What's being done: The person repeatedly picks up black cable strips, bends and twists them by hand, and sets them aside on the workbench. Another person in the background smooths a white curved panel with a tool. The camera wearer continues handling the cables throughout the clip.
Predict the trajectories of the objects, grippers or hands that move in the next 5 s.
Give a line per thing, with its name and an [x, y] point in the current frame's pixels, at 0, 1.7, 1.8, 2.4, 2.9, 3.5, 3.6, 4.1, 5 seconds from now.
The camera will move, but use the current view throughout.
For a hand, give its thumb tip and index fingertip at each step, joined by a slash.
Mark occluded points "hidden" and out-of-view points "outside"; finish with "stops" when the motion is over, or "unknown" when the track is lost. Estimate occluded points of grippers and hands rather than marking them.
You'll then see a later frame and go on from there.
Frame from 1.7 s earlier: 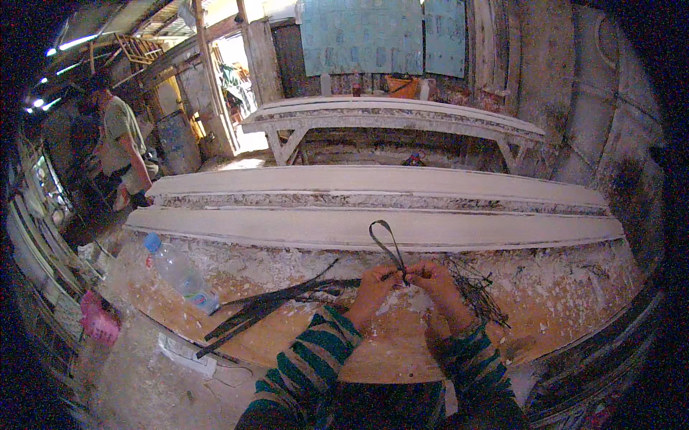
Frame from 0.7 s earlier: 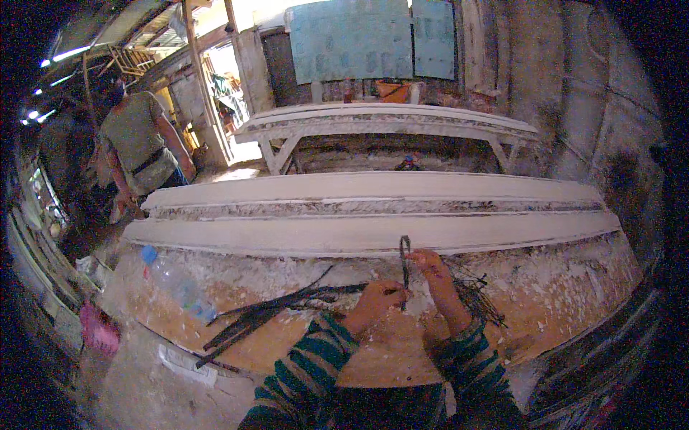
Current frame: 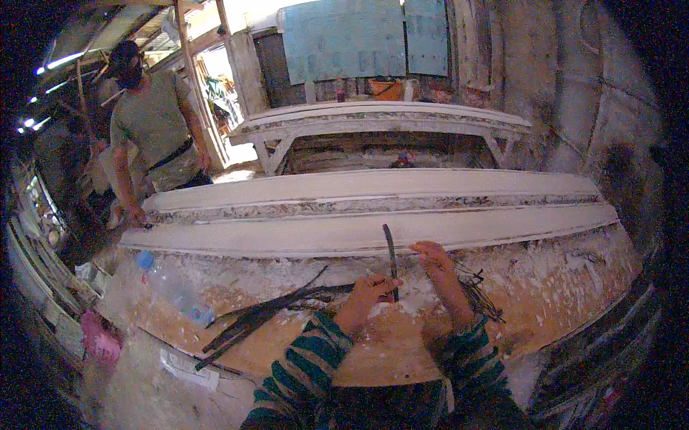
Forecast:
thin black cable strip: [393, 260] [368, 254] [368, 253] [378, 251] [382, 252] [388, 250] [390, 249] [397, 250] [400, 249]
left hand: [395, 281]/[396, 290] [394, 269]/[397, 271] stops
right hand: [421, 256]/[412, 248] [399, 276]/[396, 272] [399, 277]/[396, 272] [399, 283]/[399, 285] [395, 289]/[393, 290] [393, 291]/[389, 288] [395, 291]/[390, 288] [399, 281]/[401, 283] [404, 275]/[405, 273]

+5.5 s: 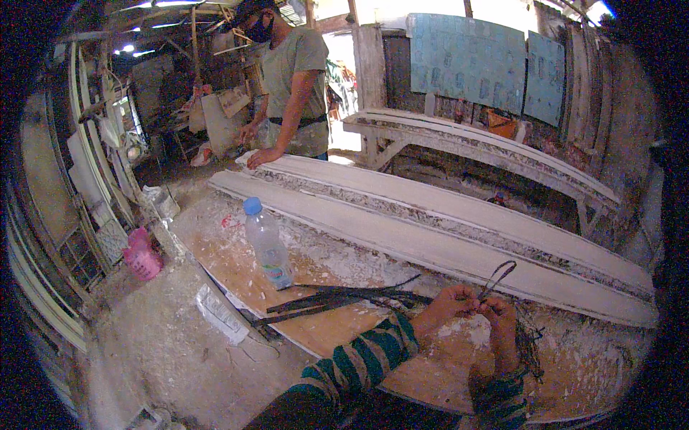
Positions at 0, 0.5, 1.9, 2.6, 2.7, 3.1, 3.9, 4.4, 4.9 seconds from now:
thin black cable strip: [492, 284] [491, 284] [502, 293] [488, 295] [482, 297] stops
left hand: [475, 301]/[474, 302] [474, 301]/[474, 302] [473, 306]/[476, 294] [470, 308]/[471, 296] [471, 309]/[469, 300] [472, 309]/[467, 286] [471, 308]/[471, 303] [472, 308]/[471, 295] [471, 307]/[470, 295]

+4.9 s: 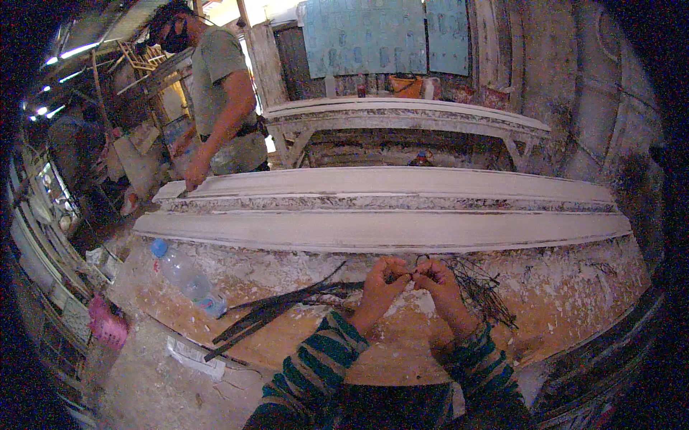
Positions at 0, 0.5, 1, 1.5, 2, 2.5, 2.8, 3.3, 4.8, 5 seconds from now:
thin black cable strip: [418, 268] [417, 275] [432, 261] [432, 260] [427, 259] [415, 265] [416, 267] [418, 266] [410, 281] [409, 280]

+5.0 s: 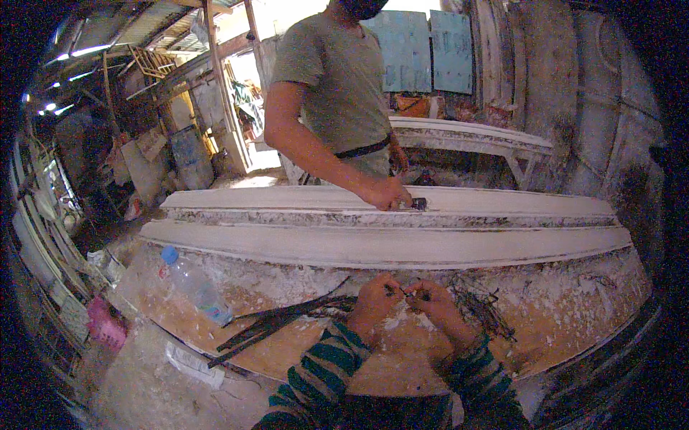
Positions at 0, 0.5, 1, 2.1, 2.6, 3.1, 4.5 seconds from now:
thin black cable strip: [409, 293] [414, 281] [427, 277] [399, 288] [419, 297] [405, 281] [425, 298]
left hand: [400, 291]/[395, 288] [404, 295]/[406, 286] [413, 297]/[409, 299] [385, 276]/[384, 267] [411, 309]/[412, 287] [387, 282]/[379, 283] [410, 323]/[410, 320]
right hand: [408, 300]/[408, 295] [424, 288]/[422, 279] [424, 288]/[423, 275] [418, 290]/[416, 277] [427, 287]/[433, 263] [428, 283]/[429, 273] [430, 283]/[435, 278]

